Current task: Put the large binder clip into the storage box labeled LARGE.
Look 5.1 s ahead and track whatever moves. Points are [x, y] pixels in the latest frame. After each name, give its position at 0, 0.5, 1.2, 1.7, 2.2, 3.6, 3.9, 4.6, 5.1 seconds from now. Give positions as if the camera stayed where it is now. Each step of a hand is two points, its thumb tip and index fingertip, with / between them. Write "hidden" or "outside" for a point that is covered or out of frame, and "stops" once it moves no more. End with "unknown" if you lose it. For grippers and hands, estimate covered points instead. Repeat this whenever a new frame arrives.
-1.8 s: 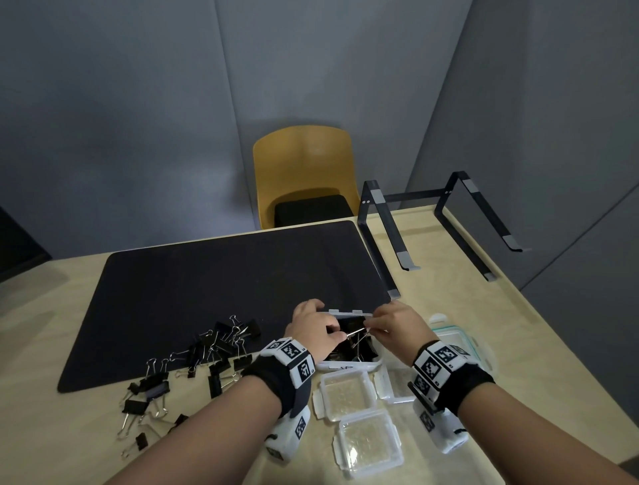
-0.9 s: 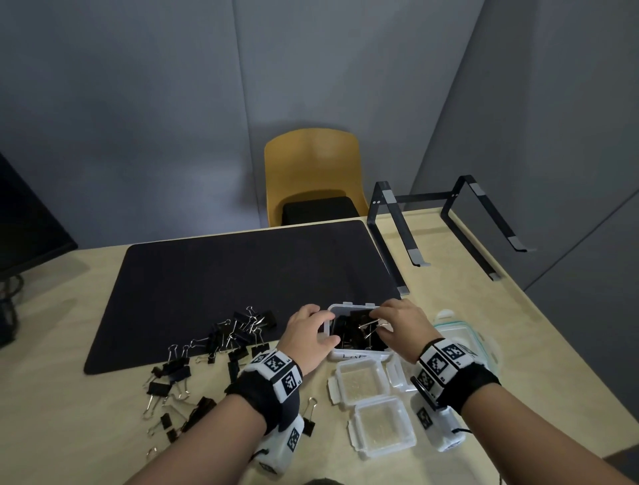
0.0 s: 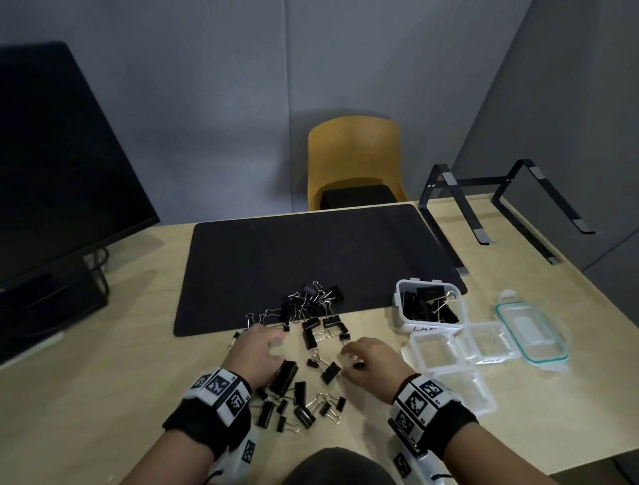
large black binder clip: [284, 377] [288, 373] [313, 346] [378, 295] [415, 285] hidden hidden hidden hidden
medium black binder clip: [330, 373] [332, 370] [346, 366] [351, 366] hidden hidden hidden hidden hidden
left hand: [278, 356]/[287, 338] [289, 389]/[294, 347] [324, 364]/[323, 324] [388, 317]/[383, 285] [401, 309]/[398, 281] [412, 294]/[417, 289] [422, 295]/[421, 294] [422, 297]/[417, 289] [393, 314]/[392, 295]
right hand: [342, 364]/[338, 349] [324, 373]/[330, 353] [341, 370]/[344, 348] [413, 325]/[410, 312] [459, 312]/[453, 299] [454, 295]/[451, 281] [457, 298]/[452, 285] [453, 305]/[444, 285] [446, 309]/[440, 289]

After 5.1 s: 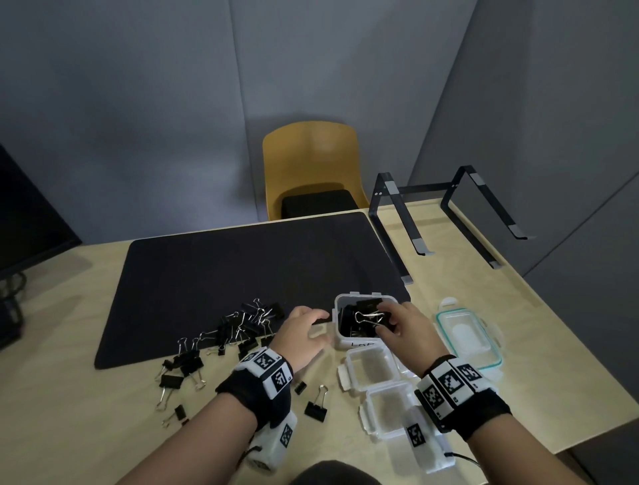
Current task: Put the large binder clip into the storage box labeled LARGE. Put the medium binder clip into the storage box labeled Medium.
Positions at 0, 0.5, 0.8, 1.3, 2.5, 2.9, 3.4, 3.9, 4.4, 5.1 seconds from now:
medium black binder clip: [316, 410] [311, 406] [310, 408] [349, 367] [375, 372] [375, 372] [375, 372] hidden hidden hidden
medium black binder clip: hidden [271, 398] [272, 400] [285, 388] [376, 369] [380, 377] [369, 380] hidden hidden hidden
left hand: [328, 332]/[330, 311] [270, 390]/[282, 378] [280, 404]/[288, 374] [297, 390]/[290, 381] [368, 369]/[368, 344] [371, 378]/[373, 352] [362, 376]/[364, 349] [281, 388]/[280, 370] [249, 371]/[239, 349] [267, 370]/[253, 357]
right hand: [379, 324]/[375, 303] [309, 401]/[306, 384] [306, 405]/[302, 389] [338, 377]/[337, 371] [416, 367]/[401, 357] [419, 365]/[406, 357] [426, 346]/[413, 341] [348, 370]/[338, 364] [286, 348]/[280, 333] [287, 337]/[284, 330]

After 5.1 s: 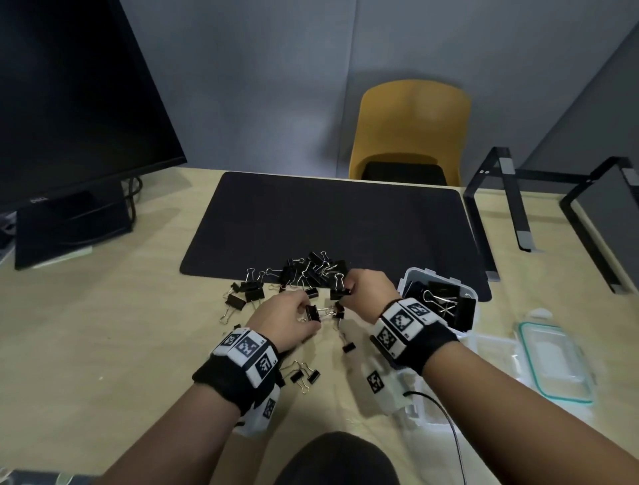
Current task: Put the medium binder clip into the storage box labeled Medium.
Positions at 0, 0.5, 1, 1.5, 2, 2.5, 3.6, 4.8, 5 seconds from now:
medium black binder clip: [313, 313] [365, 340] [407, 345] [400, 333] [384, 325] [383, 327] [385, 331] [406, 350] [406, 350]
medium black binder clip: [337, 293] [429, 355] [424, 360] [424, 360] hidden hidden hidden hidden hidden
left hand: [321, 320]/[310, 304] [372, 348]/[362, 334] [415, 353]/[405, 327] [406, 340]/[401, 325] [392, 334]/[387, 324] [392, 336]/[385, 324] [392, 340]/[389, 328] [323, 297]/[318, 285] [309, 297]/[305, 286]
right hand: [347, 296]/[345, 288] [439, 355]/[430, 344] [445, 360]/[433, 342] [438, 346]/[426, 331] [423, 341]/[404, 324] [408, 352]/[401, 334] [434, 332]/[428, 324] [441, 365]/[437, 337] [440, 364]/[436, 336]

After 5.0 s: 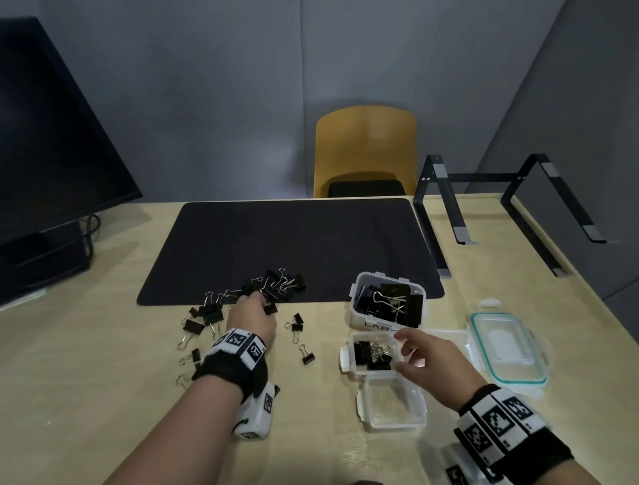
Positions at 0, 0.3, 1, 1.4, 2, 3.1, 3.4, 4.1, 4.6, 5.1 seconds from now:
medium black binder clip: [270, 308] [289, 310] [381, 357] hidden hidden hidden hidden hidden hidden hidden
medium black binder clip: hidden hidden hidden hidden [305, 276] [369, 345] [369, 348] hidden hidden hidden
left hand: [268, 313]/[264, 303] [292, 313]/[288, 306] [375, 347]/[391, 344] [329, 297]/[335, 293] [314, 281]/[305, 268] [370, 329]/[365, 332] [369, 332]/[372, 329] [330, 307]/[329, 303] [277, 278]/[275, 273] [285, 270]/[284, 262]

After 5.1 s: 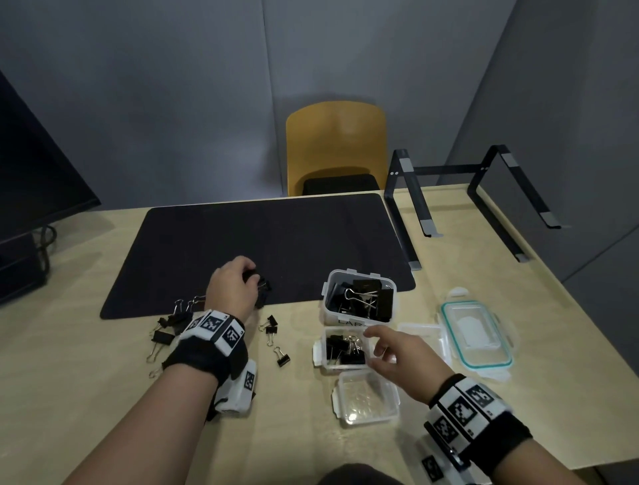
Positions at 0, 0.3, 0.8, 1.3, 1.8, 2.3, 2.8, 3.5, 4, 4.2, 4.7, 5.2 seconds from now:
medium black binder clip: [250, 275] [305, 307] [335, 343] [347, 346] hidden hidden hidden hidden hidden hidden hidden hidden
medium black binder clip: hidden hidden [257, 307] [257, 307] [257, 307] [257, 307] [257, 309] [285, 316] [369, 368] [377, 386] [373, 394] [368, 398]
medium black binder clip: hidden hidden [183, 326] [183, 326] [183, 326] [182, 321] [185, 322] [195, 321] [201, 320] [204, 320] [199, 322] hidden
left hand: [255, 272]/[254, 265] [306, 308]/[310, 300] [343, 338]/[346, 329] [346, 335]/[355, 326] [261, 328]/[263, 318] [183, 327]/[182, 310] [186, 325]/[182, 315] [203, 328]/[206, 311] [207, 323]/[209, 316] [199, 326]/[200, 308] [194, 325]/[195, 313] [194, 318]/[198, 316]
right hand: [366, 357]/[358, 332] [367, 357]/[359, 332] [366, 357]/[359, 332] [366, 356]/[359, 331] [353, 342]/[347, 321] [263, 311]/[262, 304] [253, 314]/[256, 304] [271, 323]/[272, 303] [362, 380]/[355, 366] [371, 394]/[362, 383] [366, 394]/[358, 387] [387, 450]/[374, 399]

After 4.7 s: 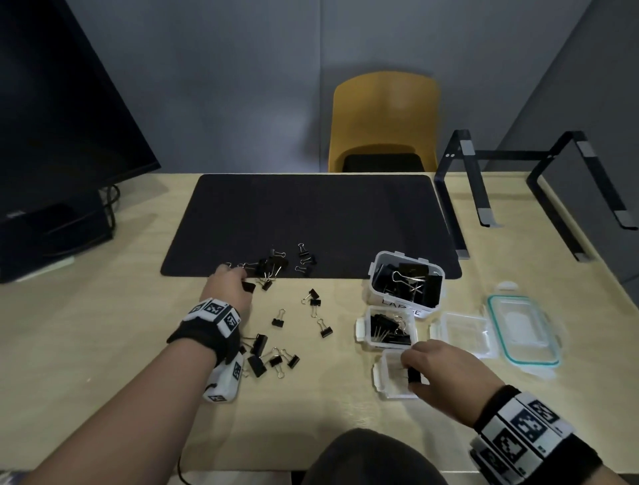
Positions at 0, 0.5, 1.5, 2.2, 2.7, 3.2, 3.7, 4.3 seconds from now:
medium black binder clip: [248, 287] hidden hidden [390, 364] stops
medium blue-black binder clip: [257, 365] [257, 365] [257, 365] [257, 364] [286, 352] [393, 380] [387, 381] [387, 381]
medium black binder clip: [259, 345] [259, 345] [259, 345] [259, 345] [259, 345] [259, 345] [289, 342] [333, 338]
left hand: [244, 290]/[245, 279] [247, 284]/[250, 282] [409, 352]/[399, 338] [264, 372]/[249, 350] [298, 359]/[290, 340] [410, 390]/[402, 358] [294, 336]/[292, 321] [339, 334]/[345, 326]
right hand: [410, 374]/[401, 366] [426, 427]/[416, 379] [413, 402]/[408, 342] [412, 403]/[418, 344] [413, 409]/[418, 351] [411, 406]/[415, 356] [408, 408]/[412, 358] [405, 409]/[412, 360]

